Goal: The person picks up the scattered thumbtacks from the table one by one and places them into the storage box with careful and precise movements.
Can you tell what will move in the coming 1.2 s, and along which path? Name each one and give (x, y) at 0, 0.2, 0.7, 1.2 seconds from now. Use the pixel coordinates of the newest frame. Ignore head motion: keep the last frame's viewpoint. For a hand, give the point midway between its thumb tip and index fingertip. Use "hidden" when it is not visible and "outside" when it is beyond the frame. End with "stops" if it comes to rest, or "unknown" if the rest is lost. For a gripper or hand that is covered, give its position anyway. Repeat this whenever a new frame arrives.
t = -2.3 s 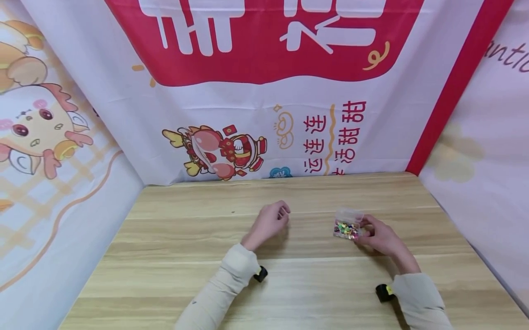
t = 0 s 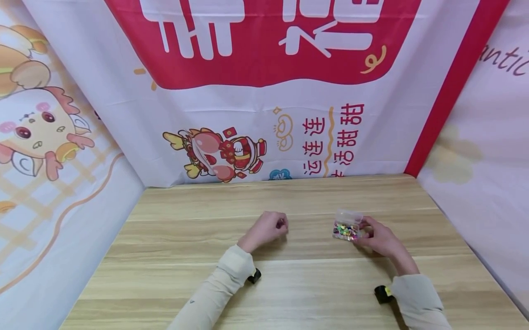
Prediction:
small thumbtack: (286, 229) (301, 234) (334, 228) (339, 225)
left hand: (282, 228) (298, 232) (328, 226) (334, 222)

